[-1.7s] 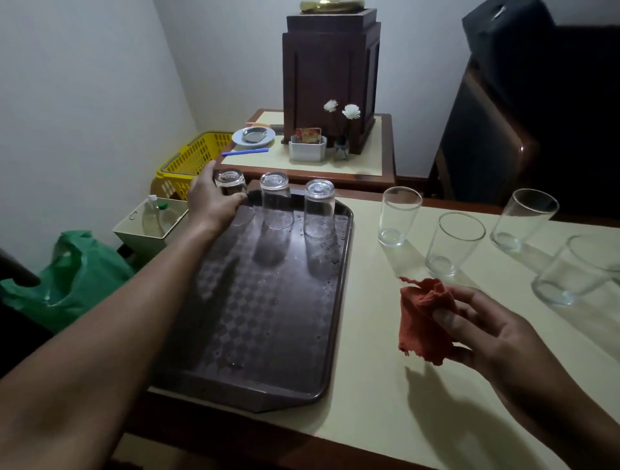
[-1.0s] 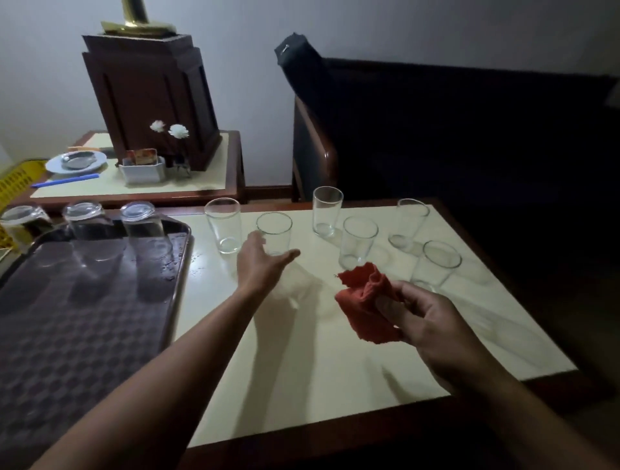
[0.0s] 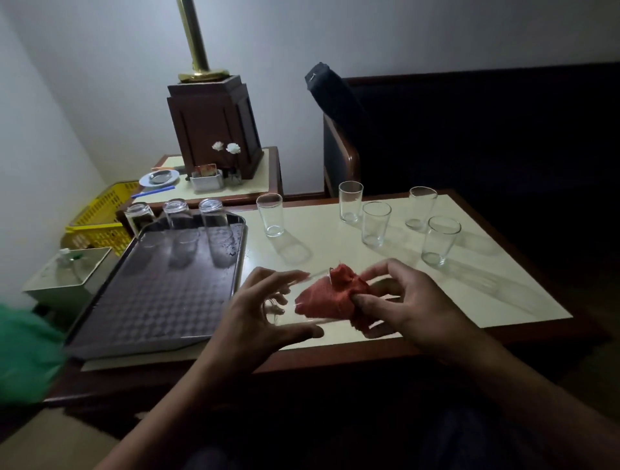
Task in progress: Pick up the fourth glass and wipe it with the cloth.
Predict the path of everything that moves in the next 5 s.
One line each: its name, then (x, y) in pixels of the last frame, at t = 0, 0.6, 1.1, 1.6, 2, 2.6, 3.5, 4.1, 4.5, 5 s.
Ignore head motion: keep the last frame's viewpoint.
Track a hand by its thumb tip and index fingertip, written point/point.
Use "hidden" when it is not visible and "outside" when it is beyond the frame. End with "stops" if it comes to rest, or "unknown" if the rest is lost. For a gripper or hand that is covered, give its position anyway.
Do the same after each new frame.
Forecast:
red cloth: (334, 297) (284, 354) (295, 336) (299, 344) (301, 347) (292, 346) (305, 356) (320, 363) (325, 356) (326, 348)
clear drinking glass: (305, 296) (302, 345) (310, 328) (307, 334) (307, 337) (306, 345) (310, 354) (305, 358) (310, 351) (302, 350)
left hand: (321, 336)/(309, 274) (308, 388)/(302, 316) (290, 325)/(304, 314) (291, 332)/(293, 320) (294, 335)/(310, 328) (294, 361)/(294, 321) (298, 365)/(302, 330) (304, 370)/(300, 334) (307, 345)/(310, 342) (296, 387)/(294, 327)
right hand: (349, 296)/(357, 277) (339, 398)/(299, 327) (335, 366)/(308, 328) (340, 369)/(310, 335) (344, 364)/(313, 339) (339, 365)/(308, 342) (337, 366)/(311, 337) (333, 395)/(308, 338) (335, 376)/(315, 340) (354, 343)/(341, 348)

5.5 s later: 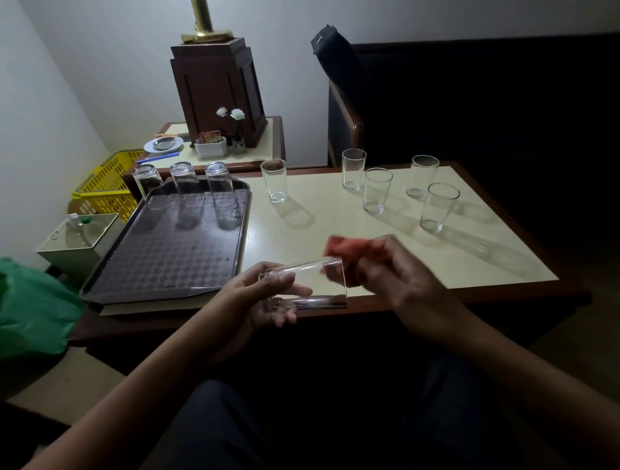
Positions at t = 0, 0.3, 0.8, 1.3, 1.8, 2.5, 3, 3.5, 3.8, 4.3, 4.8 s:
red cloth: (353, 256) (352, 275) (359, 288) (337, 302) (342, 301) (339, 298) (339, 297) (309, 307) (335, 304) (350, 291) (341, 288)
clear drinking glass: (305, 285) (308, 302) (306, 300) (308, 289) (314, 286) (310, 306) (312, 296) (294, 302) (296, 292) (306, 294) (319, 307)
left hand: (292, 279)/(295, 278) (299, 292)/(300, 283) (289, 277)/(301, 288) (292, 314)/(291, 272) (298, 296)/(302, 260) (303, 268)/(307, 304) (306, 279)/(308, 285) (280, 250)/(311, 282) (310, 274)/(324, 271) (307, 329)/(292, 287) (296, 264)/(305, 302)
right hand: (364, 256)/(350, 254) (357, 268)/(357, 246) (355, 290)/(348, 264) (335, 294)/(332, 290) (339, 292)/(338, 288) (338, 295)/(341, 273) (339, 287)/(338, 271) (328, 312)/(303, 285) (343, 304)/(315, 257) (352, 274)/(325, 273) (329, 302)/(311, 276)

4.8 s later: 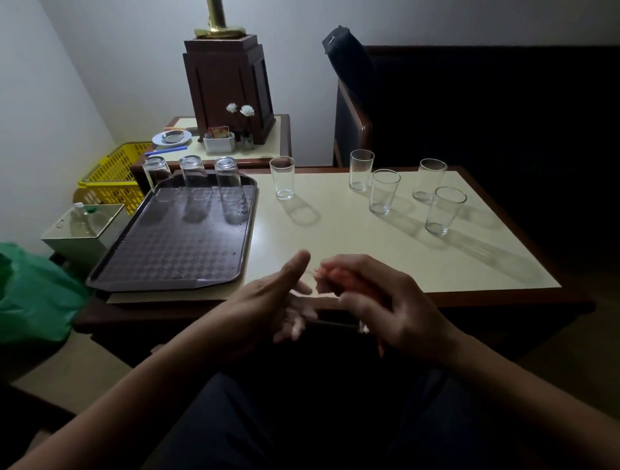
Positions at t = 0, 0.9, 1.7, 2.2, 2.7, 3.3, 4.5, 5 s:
red cloth: (351, 284) (362, 301) (360, 291) (360, 287) (366, 291) (357, 288) (365, 292) (333, 298)
clear drinking glass: (327, 302) (350, 297) (325, 298) (336, 299) (337, 296) (322, 290) (340, 288) (304, 267)
left hand: (307, 258)/(313, 297) (330, 311)/(329, 266) (312, 266)/(321, 296) (330, 297)/(324, 268) (323, 287)/(321, 269) (320, 270)/(319, 284) (349, 319)/(322, 270) (310, 275)/(314, 283)
right hand: (339, 297)/(322, 271) (361, 267)/(329, 286) (337, 326)/(330, 266) (347, 297)/(333, 269) (343, 311)/(336, 266) (332, 315)/(333, 254) (371, 259)/(341, 271) (338, 291)/(336, 250)

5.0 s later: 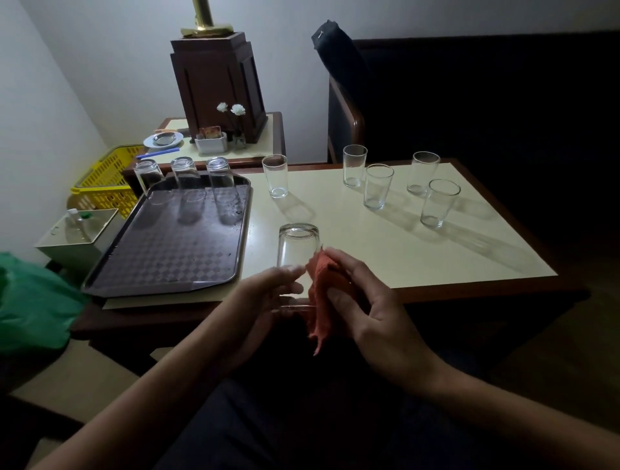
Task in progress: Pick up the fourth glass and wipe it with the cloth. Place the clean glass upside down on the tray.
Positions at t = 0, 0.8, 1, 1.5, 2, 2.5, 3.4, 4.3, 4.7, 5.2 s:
red cloth: (326, 296) (327, 290) (308, 302) (313, 309) (349, 319) (352, 287) (343, 287) (338, 252) (337, 240) (348, 221)
clear drinking glass: (297, 266) (293, 289) (287, 289) (280, 274) (325, 280) (326, 303) (312, 264) (199, 205) (216, 198) (217, 196)
left hand: (302, 274)/(308, 281) (293, 253)/(305, 266) (279, 255)/(309, 274) (269, 249)/(277, 262) (307, 312)/(304, 264) (312, 268)/(320, 299) (287, 259)/(315, 263) (219, 209)/(195, 191) (222, 194)/(213, 174) (280, 174)/(253, 158)
right hand: (332, 288)/(328, 247) (336, 290)/(323, 257) (327, 307)/(309, 279) (317, 307)/(312, 261) (335, 300)/(318, 302) (342, 287)/(336, 261) (353, 271)/(338, 259) (345, 232)/(337, 228) (344, 224)/(335, 218) (353, 201)/(350, 192)

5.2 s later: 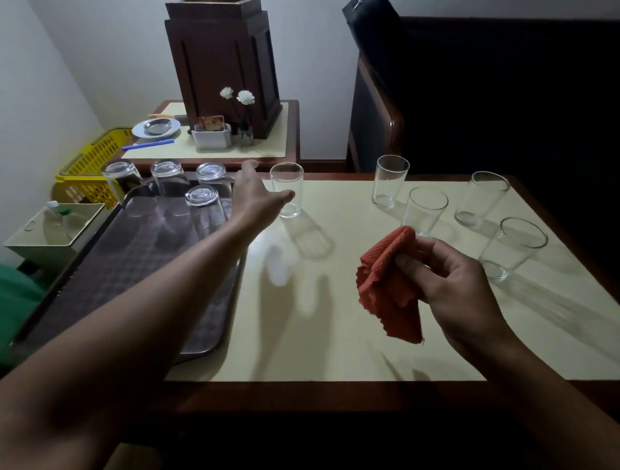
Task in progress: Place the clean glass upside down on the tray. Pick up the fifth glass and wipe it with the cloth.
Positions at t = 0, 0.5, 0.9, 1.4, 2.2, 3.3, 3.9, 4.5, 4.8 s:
red cloth: (389, 284) (425, 285) (422, 263) (384, 347) (405, 462) outside (325, 469) outside outside
clear drinking glass: (288, 190) (311, 205) (349, 264) (310, 334) (282, 427) (343, 447) (357, 459) outside outside
left hand: (293, 193)/(259, 168) (330, 212)/(309, 190) (368, 301)/(360, 233) (349, 377)/(317, 301) outside/(276, 369) outside/(340, 384) outside/(328, 411) outside/(342, 436) outside/(334, 411)
right hand: (400, 255)/(395, 241) (435, 248)/(425, 229) (427, 238)/(438, 221) (406, 363)/(370, 299) (444, 463)/(416, 407) outside/(351, 450) outside outside/(367, 465) outside/(353, 462)

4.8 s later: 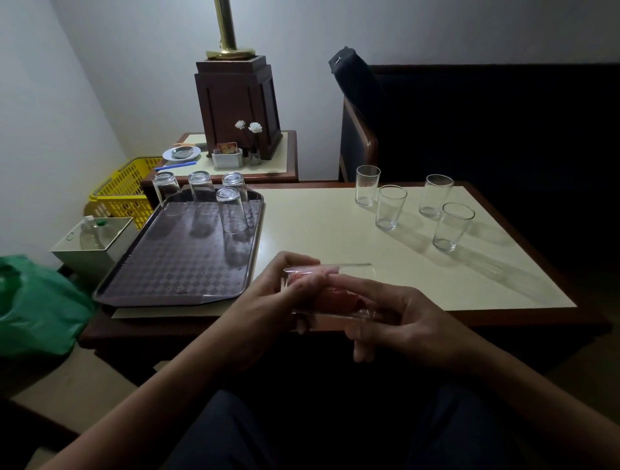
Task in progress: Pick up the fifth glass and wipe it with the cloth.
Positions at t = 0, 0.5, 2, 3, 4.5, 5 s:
red cloth: (329, 297) (328, 287) (342, 281) (384, 241) (356, 318) (364, 322)
clear drinking glass: (329, 292) (330, 287) (326, 280) (316, 288) (321, 298) (324, 299)
left hand: (320, 280)/(320, 271) (329, 298)/(321, 272) (322, 305)/(317, 256) (307, 289)/(308, 272) (316, 301)/(315, 286) (326, 295)/(318, 274)
right hand: (352, 323)/(327, 275) (348, 307)/(328, 273) (358, 292)/(348, 276) (417, 242)/(400, 232) (356, 315)/(346, 281) (352, 330)/(355, 280)

